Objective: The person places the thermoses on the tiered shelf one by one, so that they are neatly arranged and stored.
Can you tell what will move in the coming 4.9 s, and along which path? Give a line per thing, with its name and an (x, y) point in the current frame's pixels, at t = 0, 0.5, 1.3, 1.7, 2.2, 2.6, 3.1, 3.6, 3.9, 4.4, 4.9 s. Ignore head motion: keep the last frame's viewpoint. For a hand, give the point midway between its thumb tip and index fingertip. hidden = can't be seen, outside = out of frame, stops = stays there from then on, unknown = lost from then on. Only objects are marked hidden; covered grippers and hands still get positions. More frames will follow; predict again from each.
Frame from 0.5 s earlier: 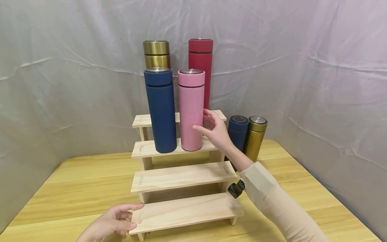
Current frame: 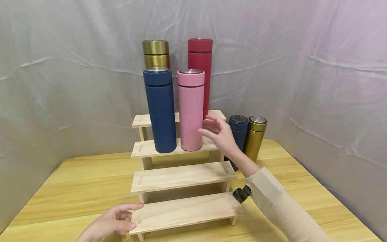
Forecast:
right hand: (203, 123) (211, 129) (227, 140) (237, 145) (248, 145) (253, 144) (252, 142) (256, 142) (261, 142) (259, 140) (257, 139)

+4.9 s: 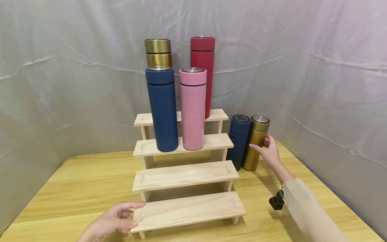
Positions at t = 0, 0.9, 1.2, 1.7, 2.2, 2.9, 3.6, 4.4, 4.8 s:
gold metal thermos: (256, 143) (257, 143) (259, 144) (262, 142) (261, 142) (258, 140) (246, 142) hidden (212, 151)
right hand: (260, 139) (257, 141) (259, 141) (263, 140) (263, 139) (263, 137) (259, 138) (236, 145) (222, 148)

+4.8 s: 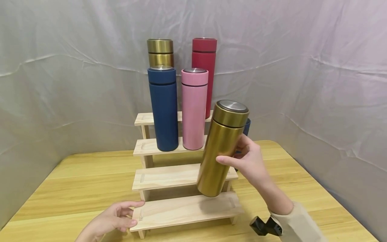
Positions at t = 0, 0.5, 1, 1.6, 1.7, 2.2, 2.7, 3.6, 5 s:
gold metal thermos: (222, 149) (202, 153) (186, 154) (165, 154) (162, 154) (155, 151) (153, 149) stops
right hand: (222, 148) (202, 152) (186, 152) (166, 155) (163, 154) (157, 150) (154, 145) (156, 145) (170, 150)

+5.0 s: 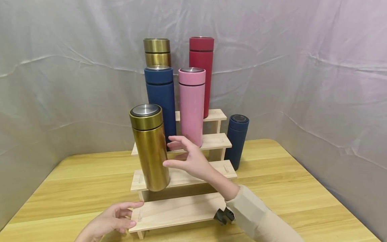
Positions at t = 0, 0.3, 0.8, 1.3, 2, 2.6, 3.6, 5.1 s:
right hand: (168, 150) (175, 153) (191, 154) (209, 156) (230, 151) (234, 146) (240, 142) (237, 143)

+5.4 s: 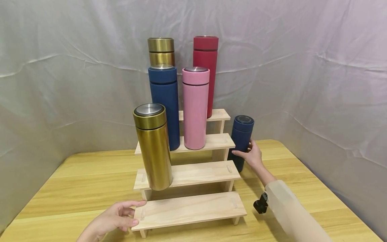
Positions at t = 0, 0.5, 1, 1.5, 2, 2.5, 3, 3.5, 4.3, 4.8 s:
navy blue thermos: (241, 143) (245, 143) (250, 142) (251, 141) (256, 141) (259, 144) (249, 148) (235, 150) (211, 154) (203, 154)
right hand: (241, 144) (245, 143) (249, 140) (250, 141) (255, 142) (258, 145) (248, 149) (233, 151) (211, 156) (202, 158)

